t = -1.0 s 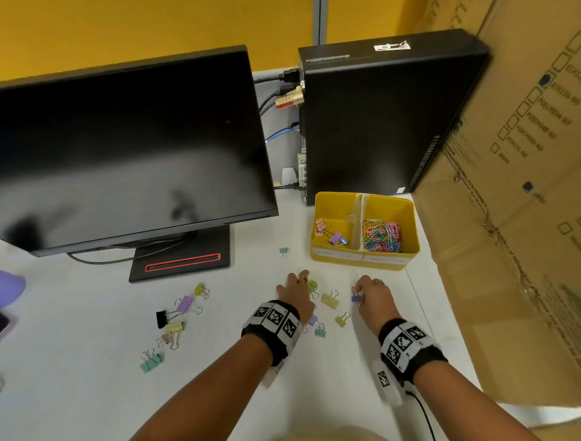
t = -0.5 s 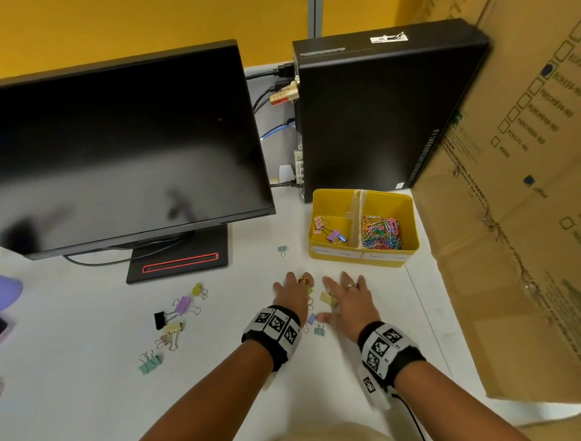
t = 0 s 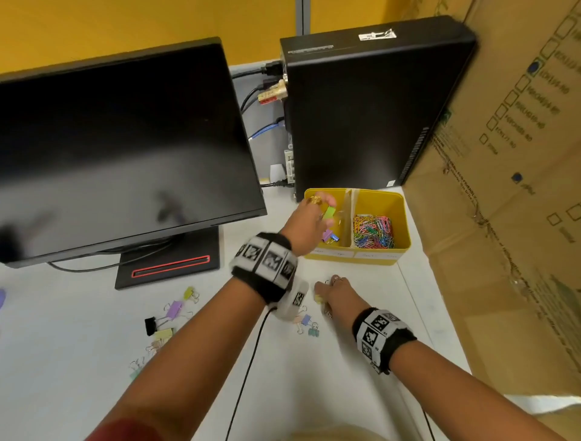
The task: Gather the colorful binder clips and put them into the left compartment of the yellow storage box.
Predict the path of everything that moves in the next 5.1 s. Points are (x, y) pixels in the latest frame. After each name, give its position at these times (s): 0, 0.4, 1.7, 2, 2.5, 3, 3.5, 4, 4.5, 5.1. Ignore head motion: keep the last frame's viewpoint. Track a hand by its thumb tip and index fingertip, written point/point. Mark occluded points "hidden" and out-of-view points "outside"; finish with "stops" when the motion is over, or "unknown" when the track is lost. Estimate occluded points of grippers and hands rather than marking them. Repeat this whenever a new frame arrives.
green binder clip: (330, 213) hidden (335, 226) (335, 226) (335, 226) hidden hidden hidden hidden hidden
large yellow binder clip: (319, 296) (337, 259) hidden hidden hidden hidden hidden hidden hidden hidden
light blue binder clip: (306, 319) (306, 319) (295, 321) (266, 302) hidden hidden hidden hidden hidden hidden
purple binder clip: (173, 310) (173, 310) (173, 310) (173, 310) (173, 310) (173, 310) (173, 310) hidden hidden (291, 301)
black binder clip: (152, 326) (152, 326) (152, 326) (152, 326) (152, 326) (152, 326) (152, 326) (152, 326) (224, 309) hidden
pale yellow binder clip: (163, 336) (163, 336) (163, 336) (163, 336) (163, 336) (163, 336) (163, 336) (163, 336) (243, 315) (261, 324)
large mint binder clip: (137, 369) (137, 369) (137, 369) (137, 369) (137, 369) (137, 369) (137, 369) (150, 358) hidden hidden
left hand: (327, 217)/(332, 205) (294, 222)/(306, 218) (288, 320)/(290, 309) (271, 303)/(271, 298) (284, 245)/(274, 234) (314, 232)/(314, 237) (291, 228)/(298, 229) (174, 350)/(133, 325) (238, 324)/(231, 295) (239, 320)/(246, 319)
right hand: (330, 303)/(319, 292) (336, 268)/(330, 258) (336, 328)/(329, 324) (342, 311)/(332, 309) (317, 334)/(310, 331) (336, 266)/(335, 266) (315, 221)/(310, 220) (184, 317)/(158, 309) (255, 298)/(248, 301) (301, 307)/(285, 304)

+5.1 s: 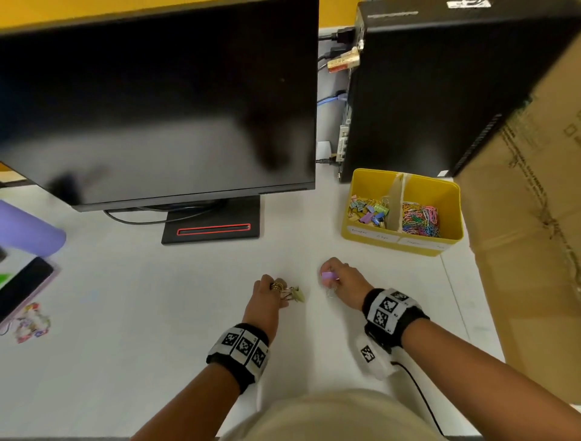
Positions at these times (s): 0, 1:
left hand: (276, 287)/(281, 288) (375, 184)/(377, 188)
right hand: (337, 284)/(323, 279) (397, 167)/(378, 188)

